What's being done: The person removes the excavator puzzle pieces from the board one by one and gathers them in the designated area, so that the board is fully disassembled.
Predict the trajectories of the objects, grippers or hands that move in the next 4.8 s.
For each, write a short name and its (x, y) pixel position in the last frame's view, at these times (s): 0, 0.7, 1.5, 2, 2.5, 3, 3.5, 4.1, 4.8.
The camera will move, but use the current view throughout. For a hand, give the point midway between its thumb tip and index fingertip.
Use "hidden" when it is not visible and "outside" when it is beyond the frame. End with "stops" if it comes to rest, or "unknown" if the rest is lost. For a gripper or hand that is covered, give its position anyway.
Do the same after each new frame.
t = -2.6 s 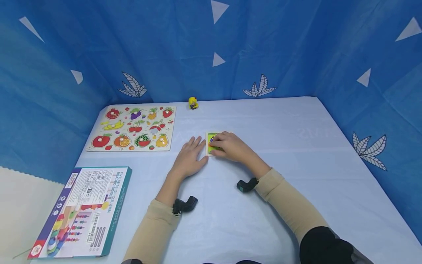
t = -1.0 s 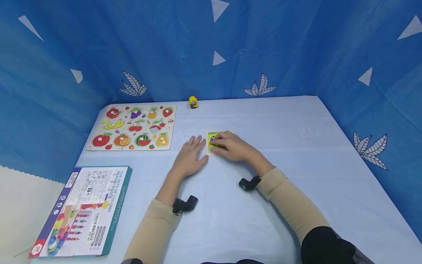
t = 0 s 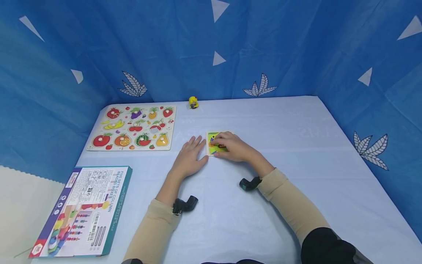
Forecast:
green corner puzzle piece with blue patch: (213, 150) (218, 147) (247, 145) (255, 145) stops
right hand: (211, 150) (218, 146) (246, 146) (255, 146) (256, 147) (257, 146) (256, 145) (227, 142) (209, 143)

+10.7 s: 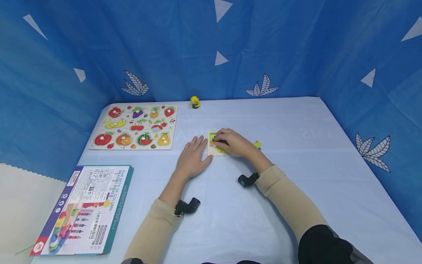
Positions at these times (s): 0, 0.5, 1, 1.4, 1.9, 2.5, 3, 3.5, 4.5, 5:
puzzle piece with orange excavator bucket: (215, 143) (216, 144) (217, 143) (219, 141) (243, 133) (256, 131) stops
right hand: (214, 143) (213, 146) (214, 146) (218, 143) (243, 134) (256, 132) (256, 133) (256, 134) (238, 132) (213, 136)

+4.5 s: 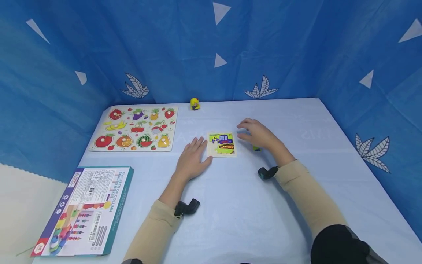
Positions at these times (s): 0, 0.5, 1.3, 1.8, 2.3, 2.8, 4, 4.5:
right hand: (237, 133) (213, 138) stops

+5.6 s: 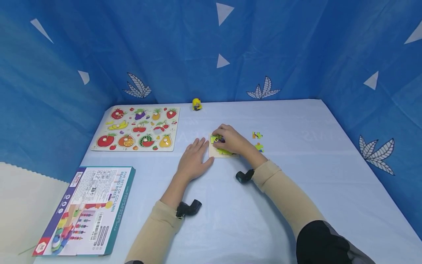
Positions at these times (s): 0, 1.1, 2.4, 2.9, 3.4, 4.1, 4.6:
green puzzle piece with excavator arm: (215, 139) (221, 134) (255, 123) stops
right hand: (212, 140) (219, 136) (254, 124) (254, 124) (254, 125) (238, 123) (224, 132)

